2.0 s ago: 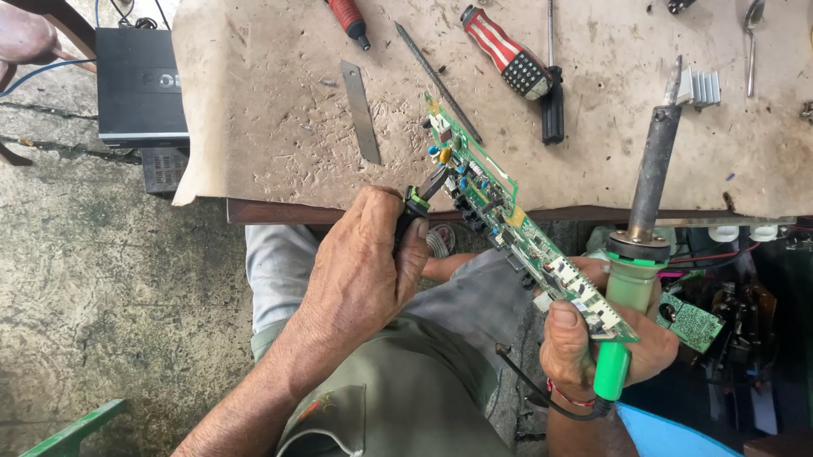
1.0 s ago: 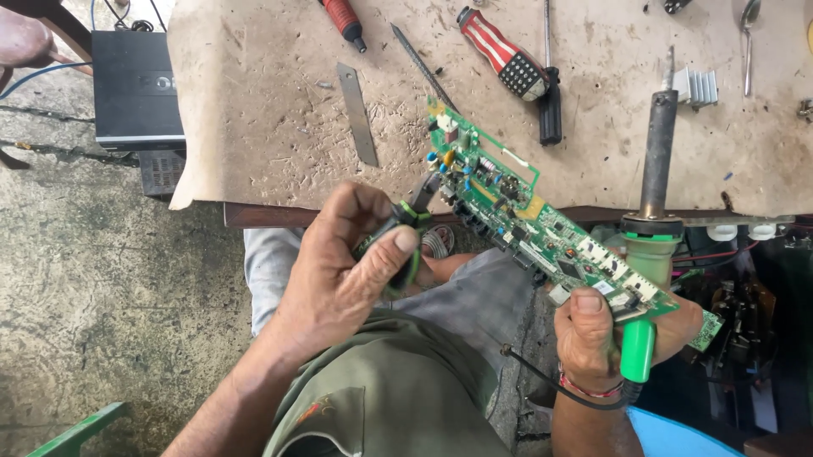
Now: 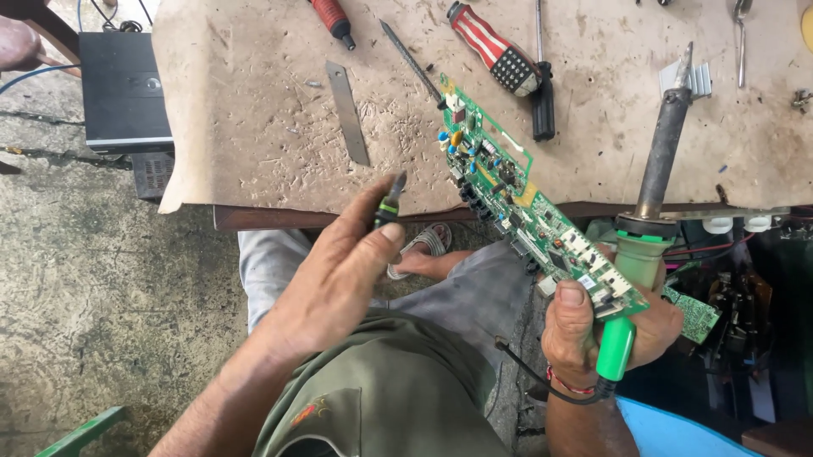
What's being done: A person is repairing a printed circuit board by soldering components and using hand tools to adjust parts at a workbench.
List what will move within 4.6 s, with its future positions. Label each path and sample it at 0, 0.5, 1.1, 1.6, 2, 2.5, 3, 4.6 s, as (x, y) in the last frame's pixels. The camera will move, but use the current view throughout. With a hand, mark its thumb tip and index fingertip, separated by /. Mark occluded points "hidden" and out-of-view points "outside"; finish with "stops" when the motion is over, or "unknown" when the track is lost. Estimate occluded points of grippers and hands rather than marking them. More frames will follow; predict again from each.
green circuit board: (533, 213) (507, 218) (507, 222) (481, 229) (434, 243) (412, 260) (396, 257) (376, 254)
green-handled soldering iron: (645, 226) (621, 230) (622, 233) (591, 254) (487, 294) (447, 317) (431, 314) (455, 297)
black and green cutting pliers: (387, 209) (403, 201) (406, 201) (410, 204) (400, 216) (363, 241) (346, 255) (322, 262)
left hand: (391, 229)/(393, 174) (410, 219)/(396, 200) (411, 220)/(398, 199) (416, 220)/(407, 208) (404, 224)/(404, 237) (343, 227)/(397, 251) (387, 269)/(380, 246) (357, 253)/(373, 242)
right hand: (569, 283)/(570, 279) (544, 285)/(550, 284) (541, 290)/(555, 302) (590, 291)/(536, 286) (458, 331)/(471, 293) (430, 344)/(424, 355) (420, 340)/(413, 349) (477, 349)/(480, 316)

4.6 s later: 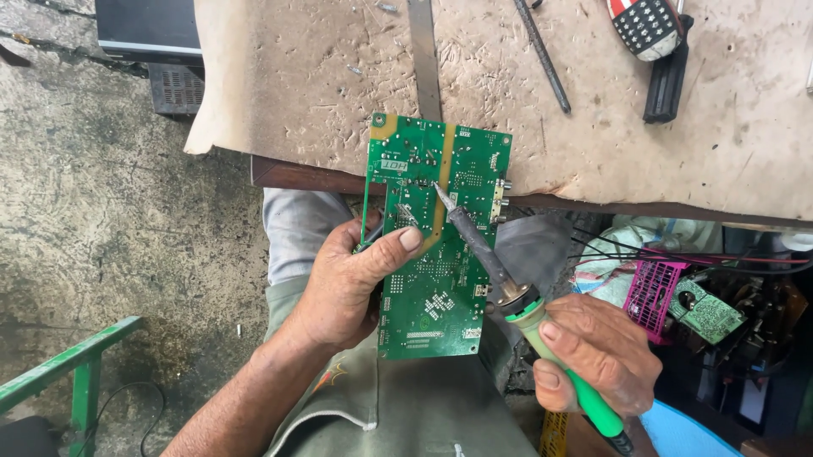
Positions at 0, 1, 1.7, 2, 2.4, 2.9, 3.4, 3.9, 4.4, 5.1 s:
green-handled soldering iron: (518, 301) (511, 295) (505, 289) (503, 289) (509, 291) (525, 289) (530, 288) (516, 287) (528, 286) (518, 285)
right hand: (536, 363)/(548, 329) (524, 346)/(532, 322) (535, 350)/(505, 333) (533, 348)/(505, 331) (526, 355)/(512, 333) (541, 345)/(544, 317) (553, 350)/(557, 311) (527, 334)/(530, 318) (555, 347)/(554, 311) (535, 342)/(540, 312)

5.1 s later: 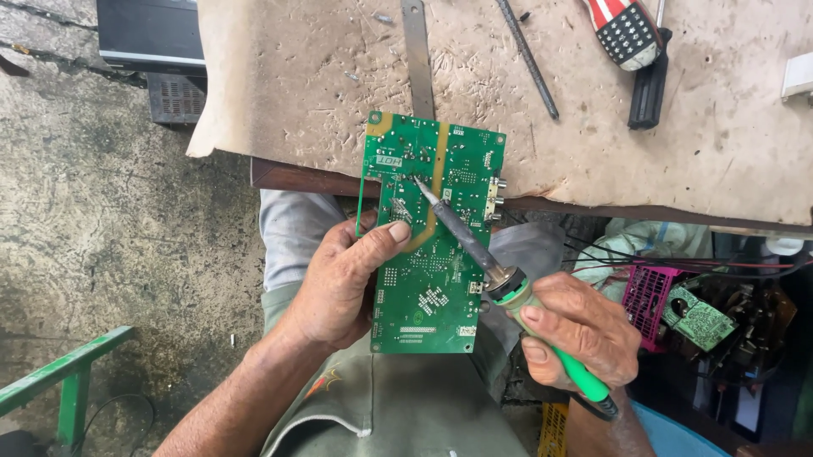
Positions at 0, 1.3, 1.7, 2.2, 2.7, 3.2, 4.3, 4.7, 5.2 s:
green circuit board: (429, 235) (430, 234) (448, 247) (519, 223) (518, 219) (531, 201) (638, 198) (680, 166) (659, 180)
green-handled soldering iron: (508, 286) (509, 281) (577, 271) (605, 260) (622, 250) (637, 212) (665, 196) (636, 299) (652, 299)
black and green cutting pliers: hidden hidden hidden (451, 247) (461, 224) (435, 249) (582, 194) (600, 195) (593, 190)
left hand: (405, 229)/(428, 223) (408, 228)/(422, 225) (419, 253)/(435, 231) (499, 259)/(490, 232) (460, 252)/(486, 213) (406, 183)/(470, 241) (580, 236)/(553, 175) (602, 242)/(561, 174) (591, 232)/(557, 166)
right hand: (525, 341)/(530, 311) (533, 343)/(534, 308) (569, 325)/(550, 297) (460, 373)/(569, 304) (473, 342)/(580, 291) (523, 314)/(607, 262) (566, 329)/(648, 250) (579, 326)/(666, 223) (614, 332)/(669, 223)

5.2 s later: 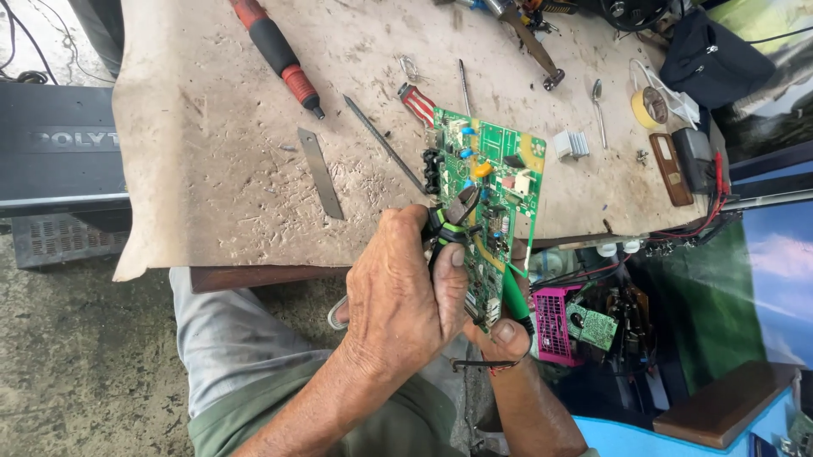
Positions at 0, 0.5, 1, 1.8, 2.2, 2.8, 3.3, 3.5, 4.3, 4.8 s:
green circuit board: (485, 216) (482, 221) (472, 212) (487, 232) (451, 243) (438, 246) (405, 252) (413, 242) (393, 252) (368, 245)
green-handled soldering iron: (514, 294) (520, 298) (534, 227) (576, 232) (532, 271) (520, 241) (478, 262) (488, 255) (454, 242) (411, 223)
black and green cutting pliers: (447, 228) (446, 232) (427, 248) (416, 299) (409, 283) (367, 306) (373, 301) (369, 307) (344, 332) (334, 327)
left hand: (453, 253)/(424, 219) (446, 254)/(424, 227) (417, 249)/(425, 261) (408, 261)/(450, 286) (399, 253)/(416, 272) (364, 272)/(396, 289) (354, 276)/(378, 299) (350, 275)/(386, 298) (348, 291)/(351, 310) (313, 281)/(336, 320)
right hand: (500, 325)/(508, 243) (501, 327)/(507, 241) (475, 317)/(520, 261) (522, 312)/(557, 273) (441, 351)/(501, 306) (482, 320)/(510, 277) (433, 344)/(469, 294) (446, 332)/(479, 289) (436, 318)/(449, 276) (427, 298)/(417, 253)

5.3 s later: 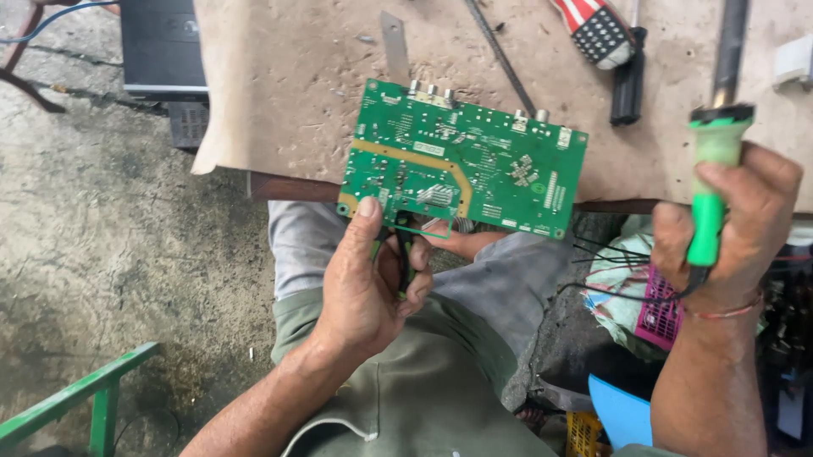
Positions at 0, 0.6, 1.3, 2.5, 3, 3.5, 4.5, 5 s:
green circuit board: (464, 163) (406, 147) (466, 142) (566, 141) (581, 138) (559, 139) (436, 290) (412, 241)
green-handled soldering iron: (720, 121) outside (807, 99) stops
black and green cutting pliers: (396, 251) (342, 251) (399, 256) (363, 54) (347, 67) stops
left hand: (366, 202)/(415, 232) (328, 214)/(382, 224) (361, 219)/(394, 286) (361, 81)/(360, 31) (441, 179)/(447, 152) (416, 168)/(416, 150) (376, 400)/(342, 239) (371, 337)/(289, 177)
right hand: (675, 205)/(712, 172) (779, 165)/(793, 127) (491, 251)/(571, 128) (559, 220)/(659, 134) (597, 230)/(659, 121) (595, 237)/(598, 136) (479, 338)/(477, 249) (489, 293)/(480, 156)

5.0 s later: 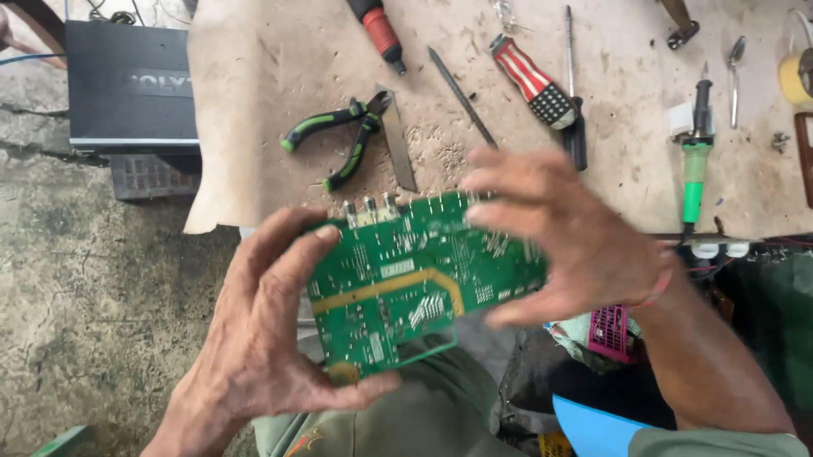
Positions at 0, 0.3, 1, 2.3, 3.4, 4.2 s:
green circuit board: (426, 279) (384, 183) (493, 192) (486, 180) stops
thin metal screwdriver shaft: (462, 99) (431, 57) (674, 272) (371, 322) (377, 164) (378, 183)
left hand: (395, 375)/(322, 231) (389, 299)/(250, 197) (499, 290)/(453, 161) (361, 333)/(371, 319) (416, 158)/(412, 151) (418, 181)/(408, 177)
right hand: (494, 320)/(483, 202) (516, 102)/(504, 92) (660, 291)/(658, 261) (448, 329)/(446, 307) (586, 263)/(592, 248) (525, 219)/(521, 199)

